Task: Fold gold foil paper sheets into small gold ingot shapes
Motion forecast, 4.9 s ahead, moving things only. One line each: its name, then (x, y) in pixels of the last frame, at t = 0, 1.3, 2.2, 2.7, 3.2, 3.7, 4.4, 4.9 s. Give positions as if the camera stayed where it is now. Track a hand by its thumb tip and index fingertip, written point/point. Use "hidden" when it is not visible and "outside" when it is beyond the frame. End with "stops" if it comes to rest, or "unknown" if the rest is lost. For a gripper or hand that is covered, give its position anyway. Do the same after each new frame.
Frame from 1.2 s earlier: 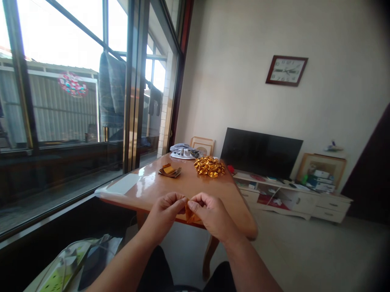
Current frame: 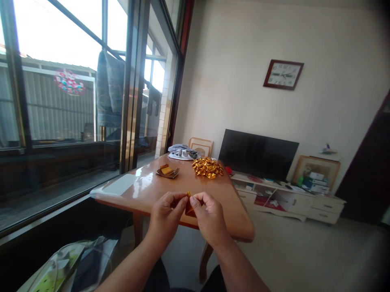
folded gold foil paper piece: (189, 204) (185, 206) (191, 214) (190, 218) (191, 216) (191, 217) (187, 211) (190, 210)
left hand: (188, 201)/(188, 198) (184, 198)/(182, 205) (185, 199)/(187, 196) (186, 203)/(186, 205) (191, 205)/(188, 206) (186, 201)/(186, 208) (185, 197)/(183, 203) (189, 202)/(188, 195)
right hand: (192, 198)/(191, 204) (189, 204)/(188, 209) (193, 203)/(193, 207) (191, 208)/(192, 213) (193, 205)/(192, 210) (192, 207)/(192, 212) (194, 205)/(193, 210) (198, 206)/(197, 211)

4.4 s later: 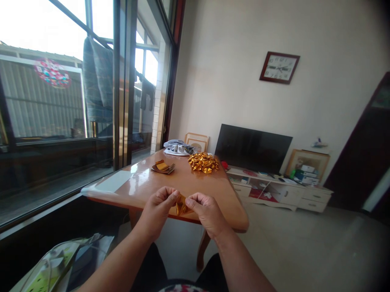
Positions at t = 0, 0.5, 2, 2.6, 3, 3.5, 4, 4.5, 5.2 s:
folded gold foil paper piece: (182, 206) (185, 205) (186, 195) (189, 194) (189, 192) (189, 194) (188, 204) (189, 207) (189, 207)
left hand: (179, 192)/(178, 199) (184, 198)/(183, 190) (186, 194)/(188, 194) (188, 197)/(188, 195) (189, 198)/(189, 196) (189, 199)/(189, 197) (188, 196)/(189, 200) (190, 199)/(189, 204) (192, 198)/(190, 207)
right hand: (188, 200)/(188, 204) (193, 201)/(192, 206) (193, 195)/(189, 192) (195, 193)/(192, 192) (196, 194)/(192, 193) (193, 191)/(193, 192) (200, 190)/(199, 194) (195, 195)/(194, 198) (195, 195)/(194, 200)

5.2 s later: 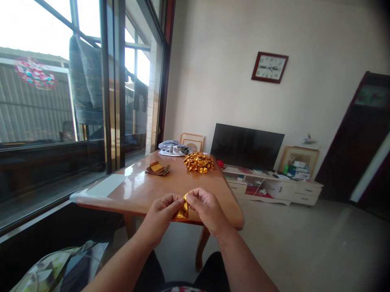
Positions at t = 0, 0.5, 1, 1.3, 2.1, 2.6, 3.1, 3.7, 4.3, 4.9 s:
folded gold foil paper piece: (183, 209) (182, 212) (187, 204) (187, 204) (183, 199) stops
left hand: (185, 200)/(184, 209) (186, 203)/(185, 211) (177, 201)/(179, 212) (179, 205)/(177, 214) (176, 198)/(176, 200) (174, 199)/(175, 200) (177, 202)/(176, 196) stops
right hand: (189, 196)/(188, 202) (188, 200)/(187, 203) (199, 191)/(197, 195) (199, 193)/(198, 196) (191, 200)/(193, 199) (188, 202)/(190, 200) (193, 199)/(188, 195) (191, 201)/(189, 192) (191, 203)/(187, 192) (190, 203)/(187, 193)

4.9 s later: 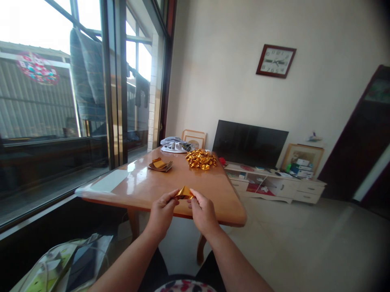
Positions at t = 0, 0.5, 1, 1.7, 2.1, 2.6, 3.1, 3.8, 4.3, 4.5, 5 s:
folded gold foil paper piece: (185, 193) (184, 193) (184, 193) (183, 194) (182, 194) (181, 194) (181, 195) (178, 201) (179, 210) (181, 211) (182, 211)
left hand: (179, 199)/(180, 190) (178, 198)/(179, 189) (178, 198)/(178, 189) (177, 198)/(178, 190) (176, 200)/(177, 191) (175, 199)/(177, 190) (176, 200)/(178, 191) (172, 195)/(172, 204) (176, 200)/(175, 208) (178, 201)/(179, 208) (180, 202)/(183, 211)
right hand: (192, 199)/(189, 190) (192, 198)/(189, 194) (192, 199)/(188, 194) (192, 200)/(187, 193) (192, 202)/(185, 195) (192, 202)/(187, 200) (192, 201)/(186, 200) (193, 207)/(190, 196) (188, 215)/(185, 214) (189, 217)/(188, 217) (191, 216)/(190, 218)

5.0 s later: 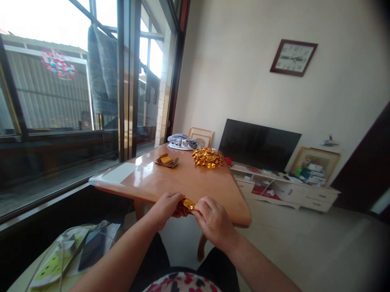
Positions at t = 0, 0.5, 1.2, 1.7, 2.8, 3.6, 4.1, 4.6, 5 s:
folded gold foil paper piece: (187, 206) (188, 200) (187, 197) (191, 196) (187, 197) (187, 194) (189, 193) (189, 189) (193, 180)
left hand: (186, 197)/(188, 206) (184, 191)/(185, 198) (180, 187)/(186, 189) (183, 191)/(187, 188) (179, 195)/(183, 195) (183, 194)/(187, 192) (184, 195)/(187, 193) (184, 186)/(184, 185) (188, 174)/(191, 178)
right hand: (196, 211)/(195, 214) (203, 205)/(197, 198) (197, 201)/(195, 211) (200, 197)/(198, 209) (195, 205)/(193, 199) (189, 210)/(194, 192) (190, 212)/(194, 191) (194, 194)/(200, 182) (200, 179)/(199, 175)

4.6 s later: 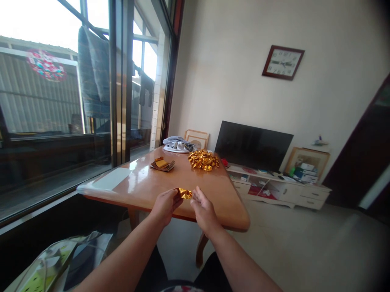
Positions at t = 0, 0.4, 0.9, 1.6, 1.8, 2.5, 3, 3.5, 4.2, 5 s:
folded gold foil paper piece: (185, 194) (189, 184) (194, 180) (193, 173) (194, 172) (197, 172) stops
left hand: (180, 191)/(181, 190) (184, 179)/(187, 182) (188, 174)/(193, 180) (189, 166)/(192, 173) (189, 167)/(193, 172) (192, 168)/(197, 174) (192, 167)/(197, 174) (195, 169)/(197, 174) (195, 171)/(196, 174) (187, 165)/(194, 167)
right hand: (191, 200)/(196, 186) (197, 183)/(196, 179) (202, 178)/(198, 179) (200, 177)/(201, 178) (197, 177)/(197, 178) (198, 179)/(195, 177) (197, 178)/(196, 177) (198, 179)/(197, 177) (198, 179)/(199, 172) (197, 182)/(199, 173)

